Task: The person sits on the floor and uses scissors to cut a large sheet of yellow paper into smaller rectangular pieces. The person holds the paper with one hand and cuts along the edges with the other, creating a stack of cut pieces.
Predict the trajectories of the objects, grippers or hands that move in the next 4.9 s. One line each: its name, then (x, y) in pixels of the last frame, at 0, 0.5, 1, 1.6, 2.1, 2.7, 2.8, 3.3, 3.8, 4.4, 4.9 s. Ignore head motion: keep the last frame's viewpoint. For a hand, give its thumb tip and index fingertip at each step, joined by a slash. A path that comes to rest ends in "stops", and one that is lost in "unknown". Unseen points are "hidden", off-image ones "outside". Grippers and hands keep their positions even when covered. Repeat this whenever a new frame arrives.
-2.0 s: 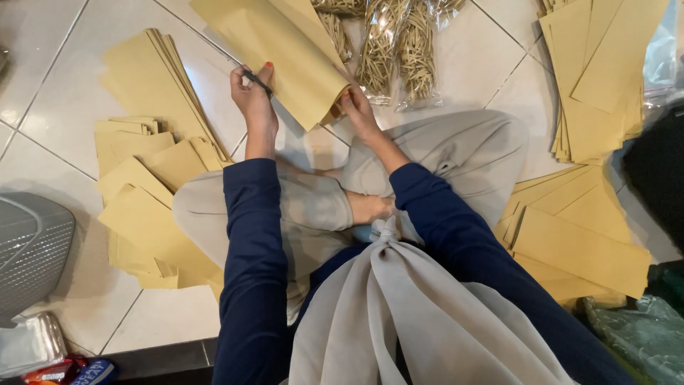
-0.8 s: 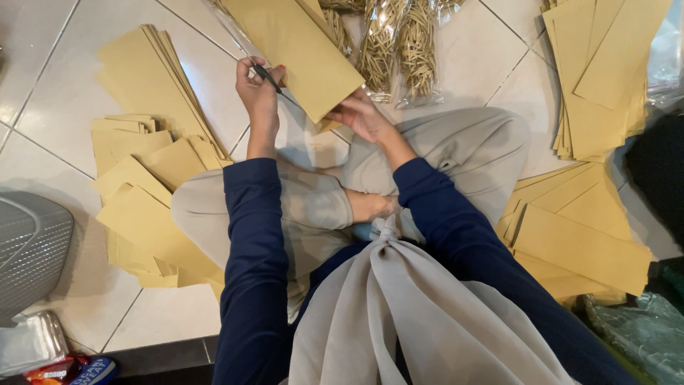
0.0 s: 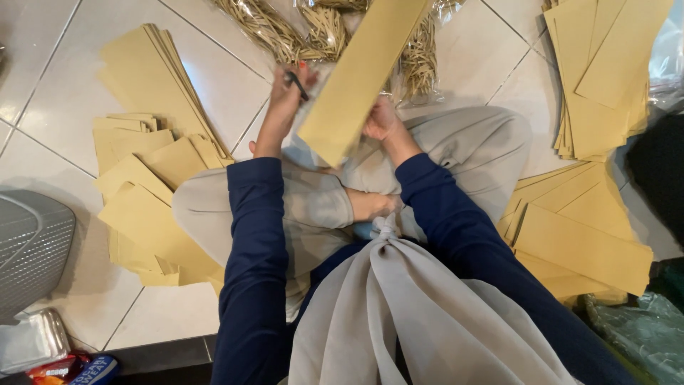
black-handled scissors: (291, 75) (311, 74) (304, 83) (172, 157) (195, 207) (143, 304) (154, 290) (168, 273) (166, 208) (227, 224) (374, 209)
large creased yellow paper sheet: (363, 70) (355, 70) (371, 81) (299, 103) (295, 134) (265, 158) (258, 145) (265, 150) (306, 138) (357, 97) (394, 102)
left hand: (305, 64)/(298, 68) (326, 75)/(331, 77) (332, 88)/(323, 80) (241, 161)/(201, 151) (271, 191)/(232, 190) (212, 238)/(164, 267) (223, 227)/(178, 257) (246, 223)/(200, 246) (248, 203)/(196, 207) (213, 209)/(237, 206) (398, 238)/(385, 210)
right hand: (358, 111)/(341, 92) (366, 101)/(351, 88) (380, 88)/(363, 83) (390, 105)/(390, 90) (363, 129)/(358, 109) (404, 130)/(359, 140) (406, 130)/(355, 123) (377, 145)/(357, 137) (418, 116)/(392, 106) (394, 110)/(381, 107) (393, 122)/(386, 117)

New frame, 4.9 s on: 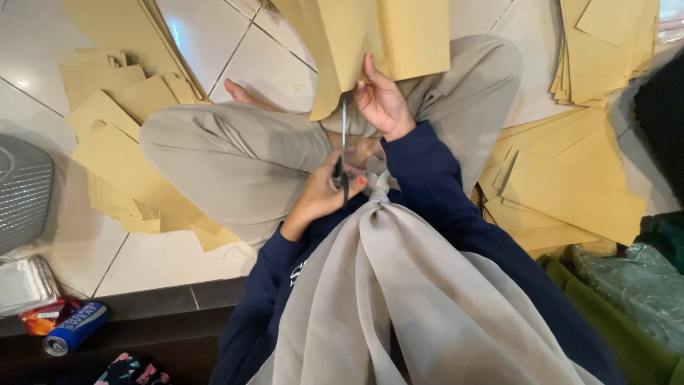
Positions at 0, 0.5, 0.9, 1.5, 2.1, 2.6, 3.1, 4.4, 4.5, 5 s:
black-handled scissors: (343, 150) (386, 152) (398, 161) stops
large creased yellow paper sheet: (369, 37) (422, 86) (437, 113) (418, 115) (418, 114) (432, 119) (437, 121) stops
left hand: (366, 180)/(356, 153) (402, 185)/(385, 150) (408, 192)/(392, 162) (408, 186)/(389, 164) (403, 185)/(389, 166) (406, 183)/(392, 163) (410, 188)/(399, 166) (406, 181)/(394, 162) (403, 181)/(391, 162) (396, 177)/(391, 164)
right hand: (369, 60)/(361, 55) (435, 136)/(422, 133) (439, 152)/(417, 155) (428, 160)/(417, 158) (456, 154)/(407, 161) (457, 162)/(407, 161) (459, 159)/(404, 162) (455, 161)/(405, 162) (455, 160)/(404, 162) (455, 161)/(410, 157)

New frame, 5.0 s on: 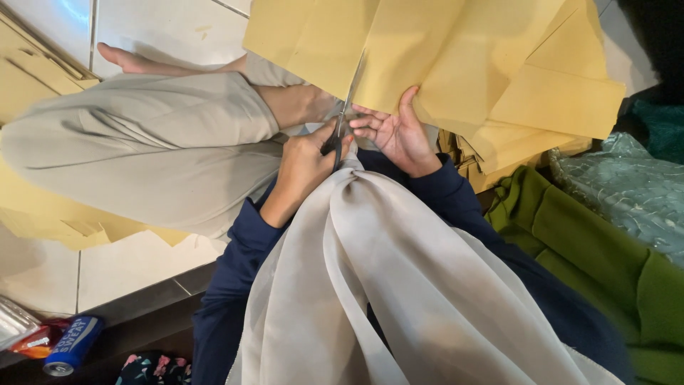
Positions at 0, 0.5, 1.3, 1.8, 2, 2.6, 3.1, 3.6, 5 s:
black-handled scissors: (344, 111) (348, 114) (353, 101) (353, 98) (359, 93) (358, 92) (357, 91) (360, 88) (364, 76)
left hand: (348, 138)/(341, 121) (356, 144)/(343, 122) (362, 122)/(353, 131) (363, 123)/(352, 119) (372, 120)/(351, 124) (376, 122)/(354, 111) (365, 122)/(349, 133) (371, 117)/(345, 139) (381, 108)/(359, 88)
right hand: (414, 98)/(362, 103) (375, 107)/(368, 106) (373, 113)/(368, 105) (374, 116)/(374, 100) (376, 117)/(377, 101) (377, 119)/(381, 99) (373, 120)/(378, 101) (373, 124)/(376, 108) (372, 126)/(373, 116)

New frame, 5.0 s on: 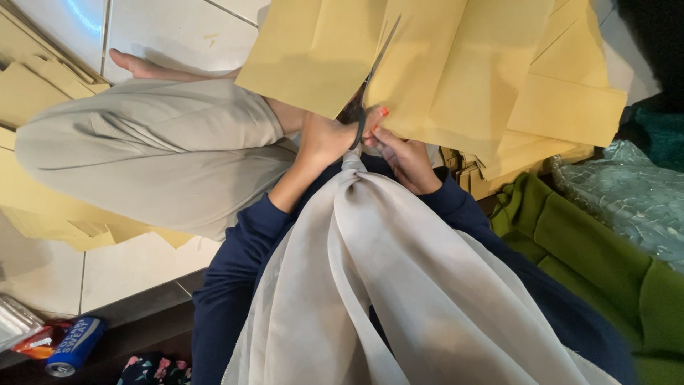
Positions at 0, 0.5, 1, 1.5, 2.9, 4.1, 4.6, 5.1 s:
black-handled scissors: (368, 81) (369, 77) (365, 69) (365, 68) (369, 67) (366, 70) (365, 70) (367, 61)
large creased yellow paper sheet: (401, 60) (401, 60) (400, 61) (404, 62) (406, 56) (422, 65) stops
left hand: (385, 113)/(363, 93) (386, 108)/(362, 88) (392, 101)/(373, 77) (380, 95)/(373, 83) (385, 98)/(367, 74) (389, 91)/(378, 83) (384, 92)/(379, 93) (390, 81)/(380, 70)
right hand: (376, 131)/(377, 121) (376, 134)/(374, 127) (373, 137)/(370, 134) (372, 132)/(365, 135) (407, 133)/(382, 126) (390, 74)/(402, 28) stops

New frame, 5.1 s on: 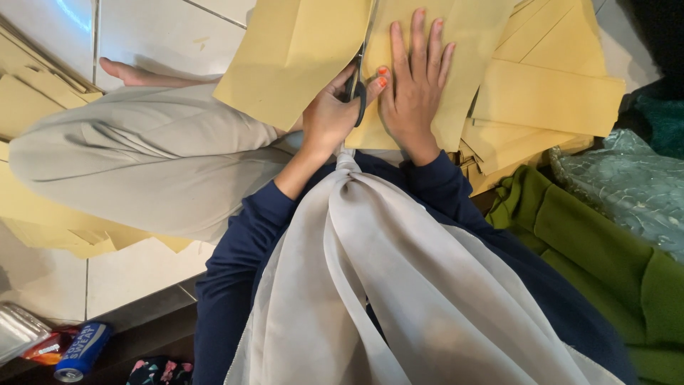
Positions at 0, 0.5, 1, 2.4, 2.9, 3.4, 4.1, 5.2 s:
black-handled scissors: (360, 59) (361, 58) (360, 47) (364, 26) (366, 13) (369, 42) (378, 32) (379, 23)
large creased yellow paper sheet: (417, 62) (416, 62) (418, 61) (422, 59) (425, 57) (428, 61) (433, 59) (434, 57)
left hand: (383, 79)/(374, 68) (383, 79)/(365, 99) (382, 67)/(367, 59) (388, 50)/(362, 71) (395, 29)/(382, 45) (393, 63)/(374, 55) (395, 52)/(387, 50) (398, 44)/(374, 23)
right hand: (385, 66)/(394, 24) (385, 66)/(394, 25) (385, 64)/(394, 24) (383, 66)/(393, 24) (380, 68)/(393, 28) (383, 89)/(391, 55) stops

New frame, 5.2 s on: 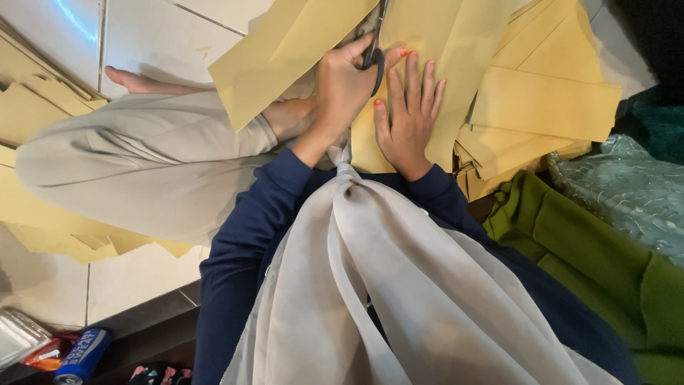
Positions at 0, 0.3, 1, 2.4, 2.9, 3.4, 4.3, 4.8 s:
black-handled scissors: (378, 32) (380, 22) (379, 22) (376, 21) (374, 25) (312, 51) (181, 134) (170, 123)
large creased yellow paper sheet: (433, 64) (432, 65) (430, 65) (427, 67) (426, 67) (386, 62) (317, 39) (262, 88)
left hand: (397, 52)/(374, 32) (410, 38)/(392, 55) (408, 41)/(403, 38) (402, 38)/(386, 36) (401, 46)/(369, 59) (338, 65)/(320, 43) (225, 140)/(201, 119) (234, 149)/(216, 125)
right hand: (379, 99)/(391, 66) (378, 101)/(390, 66) (377, 100)/(389, 66) (375, 100)/(387, 66) (381, 100)/(388, 67) (439, 74)/(474, 44) (326, 95)/(317, 76) (312, 82)/(309, 55)

